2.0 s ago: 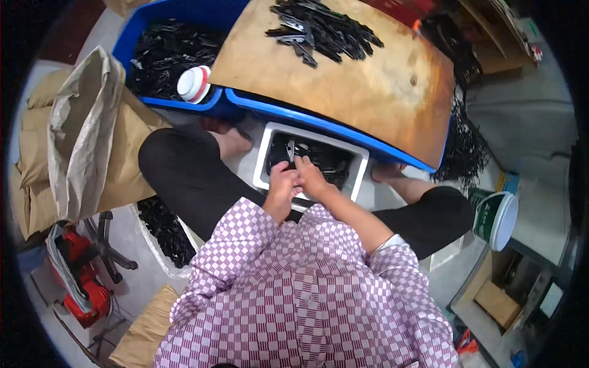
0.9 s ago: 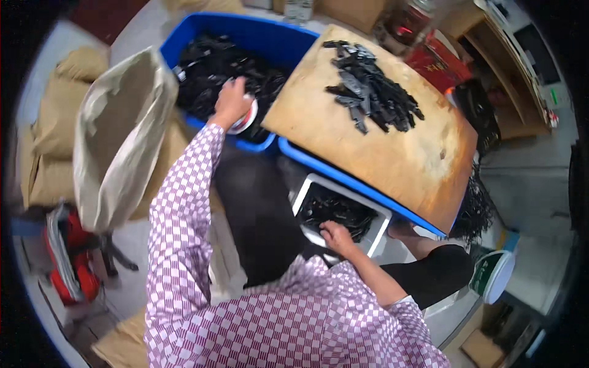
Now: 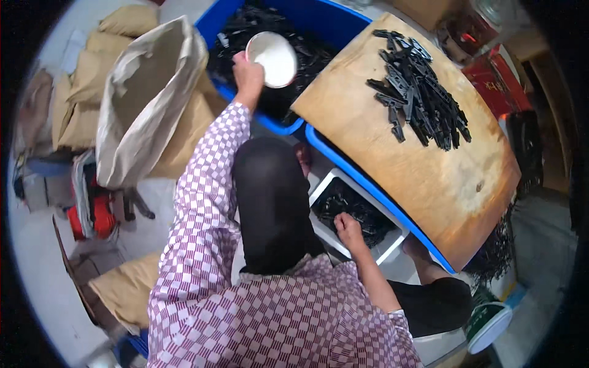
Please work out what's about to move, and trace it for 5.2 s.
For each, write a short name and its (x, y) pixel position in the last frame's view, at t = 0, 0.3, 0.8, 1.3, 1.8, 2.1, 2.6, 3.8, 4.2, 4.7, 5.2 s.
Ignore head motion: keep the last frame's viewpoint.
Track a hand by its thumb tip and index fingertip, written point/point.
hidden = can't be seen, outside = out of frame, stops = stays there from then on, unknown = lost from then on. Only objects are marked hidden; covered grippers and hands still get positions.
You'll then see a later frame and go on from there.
white bowl with red band: (271, 60) (207, 144) (208, 213) (210, 226) (201, 177) (206, 179) (210, 176) (203, 194) (181, 203) (173, 186) (402, 162)
first bunch of small black plastic parts: hidden hidden hidden hidden hidden hidden (214, 196) (198, 191) (178, 201) (176, 178) (410, 167)
left hand: (255, 62)/(245, 53) (184, 170)/(162, 146) (205, 229)/(205, 215) (211, 232)/(214, 221) (203, 218)/(202, 226) (201, 210)/(201, 220) (196, 199)/(204, 207) (199, 182)/(190, 183) (180, 194)/(170, 189) (180, 170)/(166, 153) (409, 141)/(417, 110)
right hand: (335, 220)/(336, 219) (343, 214)/(343, 213) (269, 216)/(261, 188) (206, 237)/(207, 209) (220, 187)/(198, 173) (222, 187)/(202, 174) (224, 191)/(209, 168) (211, 199)/(211, 178) (191, 212)/(190, 186) (188, 200)/(191, 162) (385, 172)/(401, 144)

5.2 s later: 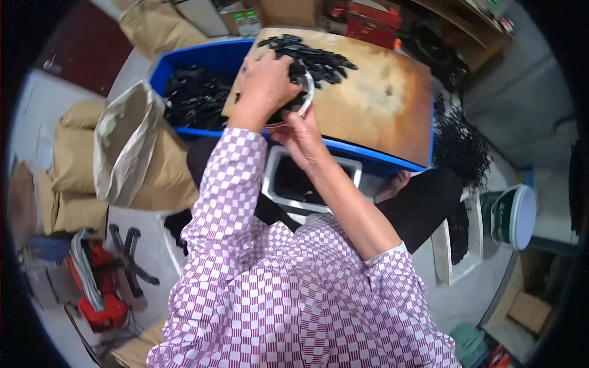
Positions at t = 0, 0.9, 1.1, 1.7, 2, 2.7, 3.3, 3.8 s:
white bowl with red band: (281, 92) (401, 90) (410, 87) (405, 70) (423, 50) (230, 92) (243, 113) (200, 228)
first bunch of small black plastic parts: (286, 90) (394, 88) (393, 88) (380, 93) stops
left hand: (293, 85)/(287, 64) (389, 83)/(375, 76) (385, 83)/(369, 75) (370, 92)/(362, 72) (371, 143)/(365, 127) (253, 177)/(246, 171) (257, 196)/(254, 194) (209, 244)/(183, 229)
right hand: (282, 111)/(292, 93) (402, 97)/(419, 88) (408, 94)/(425, 82) (402, 91)/(416, 66) (420, 72)/(439, 48) (237, 108)/(254, 82) (257, 123)/(261, 84) (222, 221)/(194, 217)

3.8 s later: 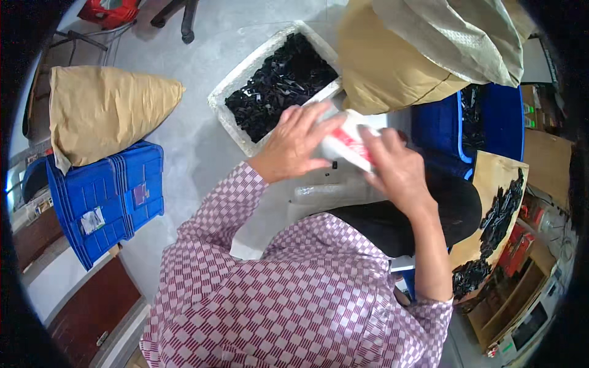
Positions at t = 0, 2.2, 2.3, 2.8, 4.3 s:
white bowl with red band: (351, 141) (315, 115) (316, 116) (310, 115) (310, 125)
second bunch of small black plastic parts: hidden (321, 112) (324, 113) (318, 112) (315, 123)
white foam box of small black parts: (279, 87) (317, 92) (321, 94) (318, 94) (338, 96)
left hand: (325, 153)/(342, 116) (311, 127)/(306, 115) (316, 130)/(309, 116) (308, 119)/(292, 113) (322, 119)/(320, 109)
right hand: (371, 176)/(365, 131) (353, 160)/(352, 140) (353, 160)/(353, 140) (338, 150)/(347, 137) (314, 144)/(318, 143)

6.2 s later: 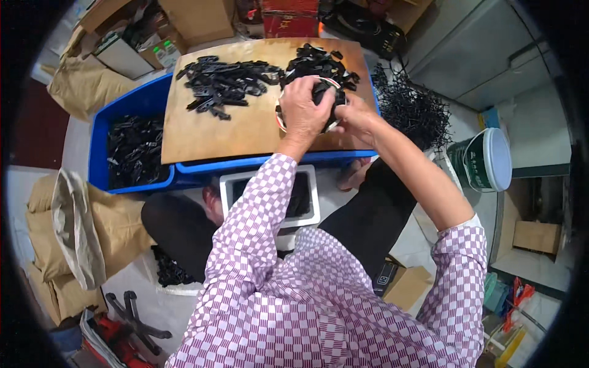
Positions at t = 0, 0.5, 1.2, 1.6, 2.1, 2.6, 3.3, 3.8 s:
white bowl with red band: (310, 106) (338, 95) (356, 73) (345, 67) (339, 60) (337, 57) (329, 38) (160, 262)
second bunch of small black plastic parts: (318, 100) (339, 99) (345, 89) (338, 85) (330, 85) (319, 94) stops
left hand: (329, 91)/(319, 83) (334, 81)/(323, 76) (331, 85)/(317, 75) (331, 93)/(318, 77) (331, 100)/(319, 80) (307, 129)/(296, 107) (286, 143)/(255, 128) (173, 280)/(158, 274)
right hand: (331, 109)/(327, 107) (353, 82)/(351, 84) (358, 51)/(357, 48) (351, 45)/(348, 40) (345, 45)/(338, 39) (347, 46)/(338, 39) (356, 41)/(356, 28) (228, 339)/(178, 298)

